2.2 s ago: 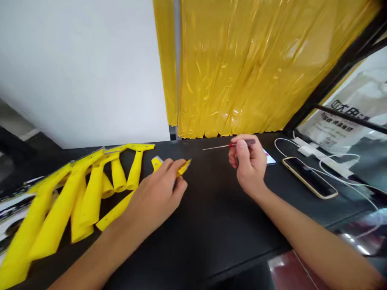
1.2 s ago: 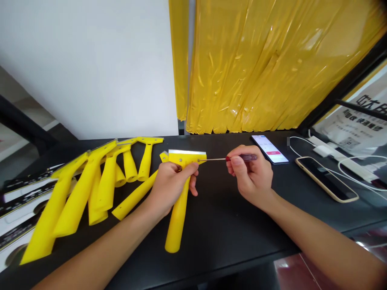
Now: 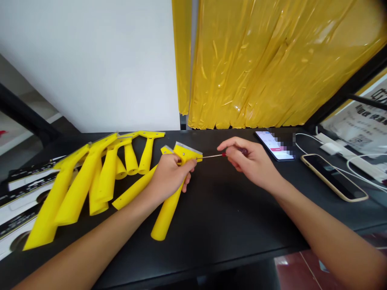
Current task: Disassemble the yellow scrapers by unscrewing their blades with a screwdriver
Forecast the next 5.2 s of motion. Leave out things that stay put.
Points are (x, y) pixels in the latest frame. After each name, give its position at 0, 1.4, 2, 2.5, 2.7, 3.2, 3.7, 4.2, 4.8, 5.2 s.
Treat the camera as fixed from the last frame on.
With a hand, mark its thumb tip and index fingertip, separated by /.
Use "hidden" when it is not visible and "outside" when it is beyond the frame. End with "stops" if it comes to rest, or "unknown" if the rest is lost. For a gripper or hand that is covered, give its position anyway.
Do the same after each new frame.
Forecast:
small red-handled screwdriver: (224, 155) (219, 159) (219, 160) (220, 153) (221, 155) (229, 159) (227, 159) (227, 159) (230, 160) (229, 162)
yellow scraper: (171, 196) (169, 192) (173, 193) (185, 197) stops
left hand: (198, 161)/(191, 173) (191, 159)/(187, 168) (195, 162)/(192, 171) (203, 165)/(202, 177) (202, 164)/(203, 173) (201, 162)/(205, 171) (201, 163)/(204, 171) (203, 167)/(205, 174) stops
right hand: (225, 149)/(219, 153) (219, 161)/(223, 164) (218, 163)/(223, 164) (223, 155)/(224, 163) (224, 158)/(224, 164) (228, 164)/(228, 165) (228, 163)/(230, 165) (231, 155)/(230, 154) (232, 155)/(229, 144) (229, 155)/(227, 147)

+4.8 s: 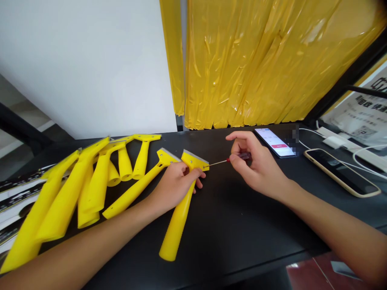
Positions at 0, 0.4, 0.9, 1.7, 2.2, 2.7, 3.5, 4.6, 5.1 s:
small red-handled screwdriver: (229, 160) (227, 161) (228, 157) (225, 157) (220, 159) (218, 149) (221, 155) stops
left hand: (202, 169)/(205, 177) (200, 169)/(203, 177) (204, 169)/(204, 181) stops
right hand: (230, 154)/(227, 142) (227, 154)/(225, 145) (228, 150)/(227, 148) (232, 158)/(226, 157) (225, 166)/(218, 167) (221, 137)/(216, 140) (220, 145)/(218, 139) (219, 146)/(214, 136) (221, 151)/(212, 136)

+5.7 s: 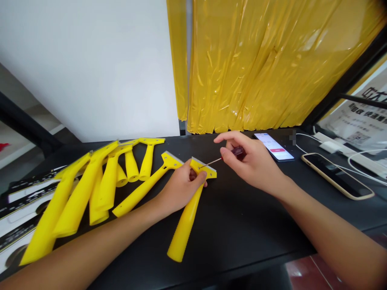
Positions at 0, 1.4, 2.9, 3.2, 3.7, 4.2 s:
small red-handled screwdriver: (222, 158) hidden hidden hidden (264, 123) (214, 159)
yellow scraper: (189, 210) (200, 166) (195, 171) (191, 171) (191, 171) (197, 171)
metal scraper blade: hidden (207, 160) (209, 172) (207, 173) (207, 174) (210, 185)
dark blue smartphone: (274, 147) (274, 147) (274, 147) (274, 146) (270, 146) (291, 150)
left hand: (207, 172)/(205, 177) (197, 174)/(200, 158) (199, 172)/(197, 155) (198, 172)/(197, 155) (198, 172)/(197, 153) (201, 172)/(199, 157)
right hand: (223, 152)/(215, 146) (207, 162)/(216, 173) (263, 144)/(280, 146) (262, 147)/(279, 146) (250, 133)/(253, 138) (204, 166)/(208, 178)

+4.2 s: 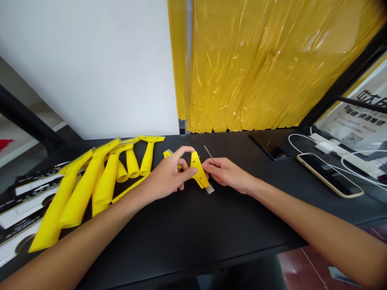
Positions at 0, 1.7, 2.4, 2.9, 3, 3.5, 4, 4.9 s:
small red-handled screwdriver: (211, 157) (242, 131) (245, 138) (239, 127) (220, 142) (212, 156) (210, 157) (207, 159)
yellow scraper: (193, 168) (230, 165) (261, 166) (272, 167) stops
yellow scraper: (135, 184) (135, 184) (135, 184) (168, 164) (165, 160) (157, 182) (167, 185) (161, 188)
yellow blade clamp plate: hidden (214, 167) (214, 167) (214, 167) (214, 167) (214, 160) (225, 148) (230, 147)
right hand: (201, 163)/(205, 175) (231, 139)/(237, 147) (245, 145)/(245, 147) (239, 135)/(235, 138) (222, 149)/(223, 152) (215, 165)/(217, 161) (226, 152)/(228, 151) (211, 161)/(207, 162)

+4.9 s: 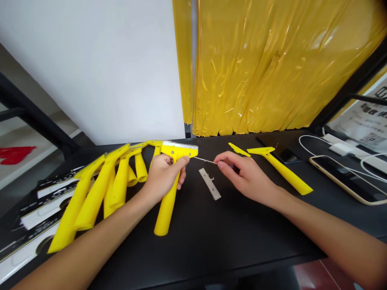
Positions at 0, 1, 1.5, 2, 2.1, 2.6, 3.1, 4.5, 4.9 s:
small red-handled screwdriver: (215, 163) (213, 163) (214, 165) (219, 162) (220, 162) (223, 163) stops
yellow scraper: (171, 192) (169, 196) (166, 196) (172, 196) (174, 196) (178, 202) stops
left hand: (192, 158)/(184, 175) (193, 161)/(181, 181) (192, 164)/(180, 179) (194, 164)/(188, 177) (197, 165)/(191, 177) (203, 169)/(196, 183) stops
right hand: (219, 165)/(215, 166) (219, 165)/(215, 167) (218, 166)/(223, 178) (224, 159)/(220, 157) (225, 160)/(221, 154) (229, 159)/(221, 153) (231, 158)/(222, 145) (228, 158)/(224, 145) (226, 161)/(220, 153)

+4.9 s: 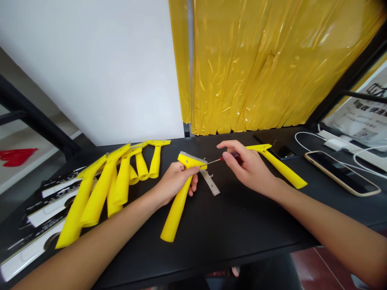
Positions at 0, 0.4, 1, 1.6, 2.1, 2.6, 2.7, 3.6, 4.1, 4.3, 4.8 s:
small red-handled screwdriver: (223, 159) (222, 161) (218, 157) (220, 158) (217, 157) (217, 158) (217, 157) (206, 152) (212, 160) (208, 161) (211, 162)
yellow scraper: (180, 198) (179, 197) (169, 188) (169, 194) (172, 196) (172, 197) (172, 197) (165, 194) (173, 170) stops
left hand: (202, 167)/(197, 181) (202, 167)/(197, 180) (191, 159)/(190, 169) (197, 161)/(195, 176) (198, 161)/(197, 176) (198, 160)/(198, 176) (197, 161)/(197, 176) (187, 158)/(187, 171) (186, 158)/(184, 161) (186, 159)/(184, 162) (185, 161)/(187, 167)
right hand: (224, 157)/(218, 150) (222, 161)/(215, 152) (222, 158)/(217, 157) (225, 166)/(222, 162) (223, 162)/(218, 158) (223, 162)/(218, 158) (223, 163)/(218, 159) (209, 155)/(204, 153) (208, 167)/(216, 166) (211, 161)/(217, 175) (214, 158)/(217, 171)

